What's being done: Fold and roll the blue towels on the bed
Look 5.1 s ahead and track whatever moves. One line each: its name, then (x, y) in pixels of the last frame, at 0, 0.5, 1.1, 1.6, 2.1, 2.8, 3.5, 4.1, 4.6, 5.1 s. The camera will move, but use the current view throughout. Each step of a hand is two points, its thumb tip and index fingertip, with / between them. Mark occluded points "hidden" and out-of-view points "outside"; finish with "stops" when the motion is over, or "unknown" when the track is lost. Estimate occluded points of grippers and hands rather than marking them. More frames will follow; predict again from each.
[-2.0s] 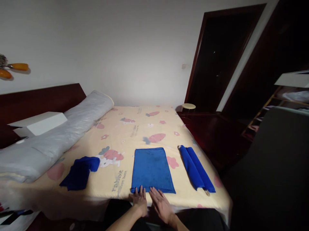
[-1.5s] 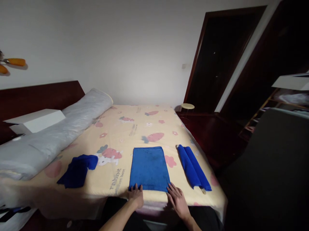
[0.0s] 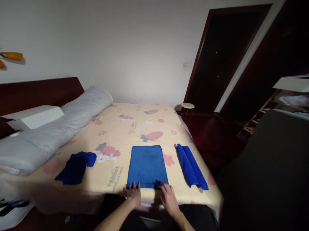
left hand: (138, 206)/(140, 183) (136, 191)/(139, 182) (132, 187)/(136, 183) (127, 185)/(132, 186) (128, 190)/(132, 188) (128, 191)/(131, 188) (137, 186)/(135, 185) (139, 187)/(143, 186) (138, 187)/(142, 181) (137, 187)/(141, 180)
right hand: (163, 193)/(158, 187) (165, 193)/(160, 187) (170, 189)/(163, 186) (172, 190)/(165, 187) (173, 185)/(169, 183) (174, 188)/(170, 184) (167, 189)/(168, 189) (159, 190)/(154, 187) (160, 190)/(154, 183) (156, 186)/(153, 180)

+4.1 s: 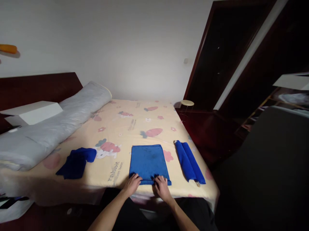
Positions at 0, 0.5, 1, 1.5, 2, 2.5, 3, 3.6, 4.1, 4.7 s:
left hand: (139, 181)/(143, 181) (137, 181)/(142, 175) (136, 182)/(140, 175) (133, 180)/(137, 174) (144, 185)/(149, 178) (135, 180)/(137, 172) (146, 181)/(148, 173) (136, 179)/(138, 171) (137, 179)/(138, 171) (148, 176)/(151, 168)
right hand: (158, 184)/(153, 181) (158, 184)/(153, 177) (155, 181)/(152, 174) (158, 182)/(153, 177) (151, 183)/(146, 181) (156, 178)/(155, 173) (158, 179)/(154, 172) (158, 173)/(158, 167) (151, 172)/(150, 167) (153, 177)/(148, 168)

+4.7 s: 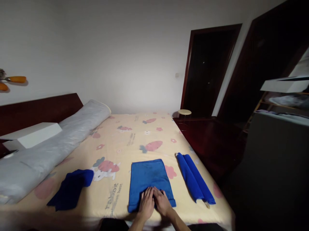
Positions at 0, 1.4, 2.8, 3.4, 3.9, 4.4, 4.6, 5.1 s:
left hand: (150, 198)/(153, 188) (147, 185)/(150, 177) (136, 179)/(139, 172) (138, 172)/(140, 165) unknown
right hand: (155, 199)/(150, 189) (146, 196)/(142, 186) (159, 176)/(158, 170) (156, 171)/(155, 166) (166, 176)/(164, 170) (163, 201)/(156, 194) (169, 210)/(161, 200) (173, 205)/(165, 200)

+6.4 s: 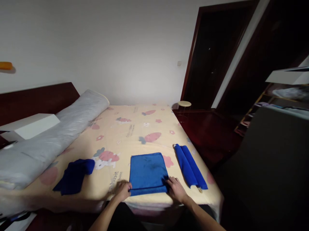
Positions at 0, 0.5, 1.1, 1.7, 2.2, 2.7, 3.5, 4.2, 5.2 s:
left hand: (128, 193)/(132, 190) (147, 195)/(151, 191) (146, 194)/(149, 188) (146, 187)/(148, 187) (141, 185)/(145, 184) (134, 181)/(136, 177) (135, 179)/(139, 174) unknown
right hand: (171, 191)/(165, 184) (156, 195)/(151, 191) (154, 191)/(150, 188) (152, 186)/(149, 187) (153, 185)/(149, 185) (160, 179)/(156, 175) (156, 179)/(152, 176) (162, 176)/(159, 173) (166, 188)/(162, 185)

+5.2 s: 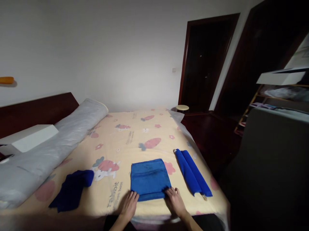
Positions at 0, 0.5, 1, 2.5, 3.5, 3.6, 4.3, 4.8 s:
medium-blue towel: (150, 180) (150, 183) (150, 182) (149, 182) (149, 181) (149, 180) (150, 187) (150, 186)
left hand: (132, 203)/(139, 195) (133, 203)/(137, 199) (140, 200)/(145, 193) (143, 202)/(146, 195) (135, 200)/(141, 193) (135, 199)/(141, 192) (138, 202)/(143, 192) (137, 199)/(140, 190)
right hand: (169, 198)/(164, 194) (168, 197)/(164, 190) (158, 200)/(151, 196) (156, 184)/(155, 179) (166, 196)/(160, 191) (166, 195)/(161, 191) (162, 200)/(156, 190) (155, 193)/(154, 186)

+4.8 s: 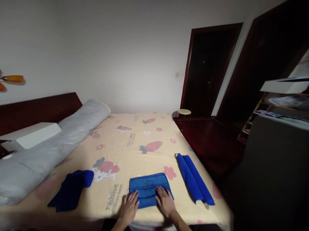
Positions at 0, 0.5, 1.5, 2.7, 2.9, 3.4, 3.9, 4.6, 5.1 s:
left hand: (137, 203)/(140, 194) (145, 201)/(148, 194) (127, 193)/(128, 187) (140, 213)/(145, 202) (137, 206)/(142, 197) (138, 201)/(141, 196) (145, 198)/(149, 194) (130, 189)/(132, 187) (129, 190)/(131, 190)
right hand: (155, 198)/(154, 190) (149, 201)/(145, 195) (165, 189)/(163, 184) (164, 204)/(159, 197) (165, 200)/(161, 196) (163, 196)/(160, 194) (159, 194)/(155, 191) (168, 183)/(164, 176) (167, 181)/(164, 179)

